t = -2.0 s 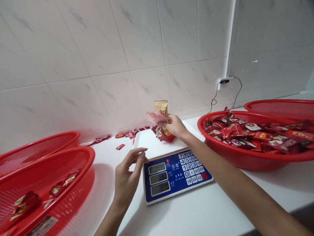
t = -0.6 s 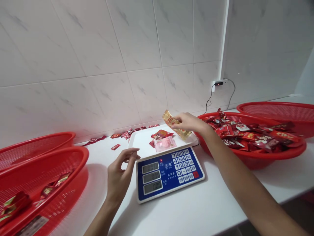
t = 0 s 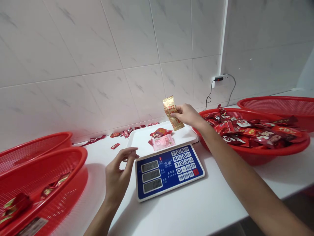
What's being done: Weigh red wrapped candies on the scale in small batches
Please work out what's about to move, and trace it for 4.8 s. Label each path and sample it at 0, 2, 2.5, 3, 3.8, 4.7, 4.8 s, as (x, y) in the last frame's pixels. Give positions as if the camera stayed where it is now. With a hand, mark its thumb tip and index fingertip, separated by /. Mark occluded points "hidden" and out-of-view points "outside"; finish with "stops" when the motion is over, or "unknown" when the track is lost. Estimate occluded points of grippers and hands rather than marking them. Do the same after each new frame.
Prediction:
long gold snack packet: (173, 113) (170, 132) stops
red wrapped candy: hidden hidden (200, 110) (147, 141) (147, 141) (147, 141) hidden
left hand: (135, 152)/(137, 150) (131, 152)/(134, 151) (131, 153)/(134, 151) (128, 153)/(130, 151) (134, 153)/(139, 151) (162, 141)/(153, 126) (169, 144)/(160, 125)
right hand: (170, 115)/(167, 115) (211, 133)/(203, 131) (196, 112)/(194, 115) (154, 129)/(154, 119) (211, 136)/(208, 131) (192, 120)/(188, 119) (182, 125)/(178, 122)

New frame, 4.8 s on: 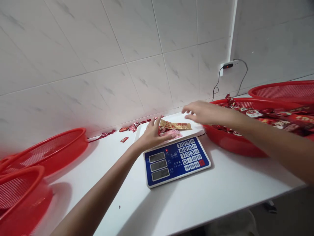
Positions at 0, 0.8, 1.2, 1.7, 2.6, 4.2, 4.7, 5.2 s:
long gold snack packet: (175, 125) (168, 125) (172, 121) (168, 104) (138, 92) hidden hidden hidden
pink candy packet: (172, 134) (165, 134) (164, 129) (161, 109) (138, 104) hidden hidden hidden
bunch of red wrapped candies: (163, 131) (160, 128) (161, 134) (165, 120) (146, 112) hidden hidden hidden
few red wrapped candies: hidden hidden hidden hidden hidden hidden (227, 113) (228, 92)
left hand: (172, 137)/(163, 119) (169, 137)/(158, 117) (166, 133)/(162, 123) (166, 113)/(160, 107) (145, 101)/(140, 104) unknown
right hand: (185, 118)/(182, 116) (167, 130)/(166, 128) (164, 117)/(162, 118) (165, 101)/(159, 104) (148, 112)/(146, 115) (222, 125)/(216, 120) (229, 123)/(217, 115) (218, 100)/(218, 93)

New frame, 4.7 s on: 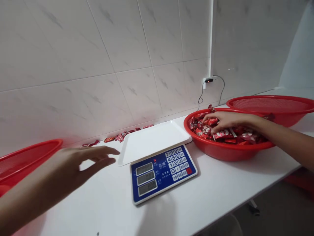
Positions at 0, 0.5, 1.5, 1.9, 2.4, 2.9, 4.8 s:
long red wrapped candy: hidden hidden (143, 130) (134, 118) (128, 117) (130, 117) (150, 145)
few red wrapped candies: (211, 122) (211, 103) (156, 121) (159, 120) (158, 125) (158, 127) (159, 135)
right hand: (213, 131)/(203, 123) (203, 109)/(204, 104) (152, 117)/(153, 120) (154, 118)/(153, 120) (156, 129)/(149, 126) (154, 133)/(152, 125) (207, 118)/(211, 120)

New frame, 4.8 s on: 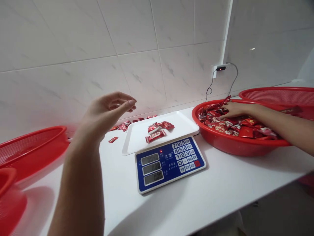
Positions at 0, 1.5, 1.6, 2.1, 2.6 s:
right hand: (216, 109)/(221, 111) (215, 114)/(215, 109) (221, 116)/(217, 107) (222, 109)/(213, 102) (218, 132)/(212, 130)

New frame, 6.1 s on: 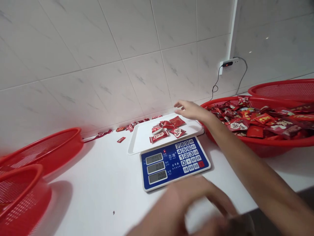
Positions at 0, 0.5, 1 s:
long red wrapped candy: (159, 136) (160, 132) (161, 129)
red candy packets: (178, 127) (177, 132) (170, 129)
right hand: (175, 111)/(173, 107) (169, 123)/(169, 126) (171, 133)/(169, 126)

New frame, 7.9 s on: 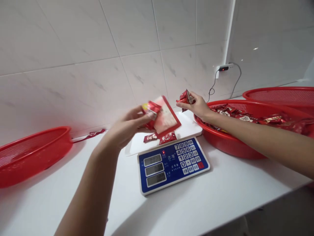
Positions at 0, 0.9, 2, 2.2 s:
flat red and cream packet: (166, 117) (154, 97) (143, 128) (143, 128)
red candy with white lettering: (153, 111) (137, 98) (115, 103) (110, 97)
left hand: (157, 114)/(157, 111) (144, 97)/(140, 94) (122, 103)/(123, 100) (117, 97)/(118, 92)
right hand: (176, 105)/(181, 100) (226, 102)/(230, 96) (183, 107)/(183, 101) (198, 100)/(196, 96)

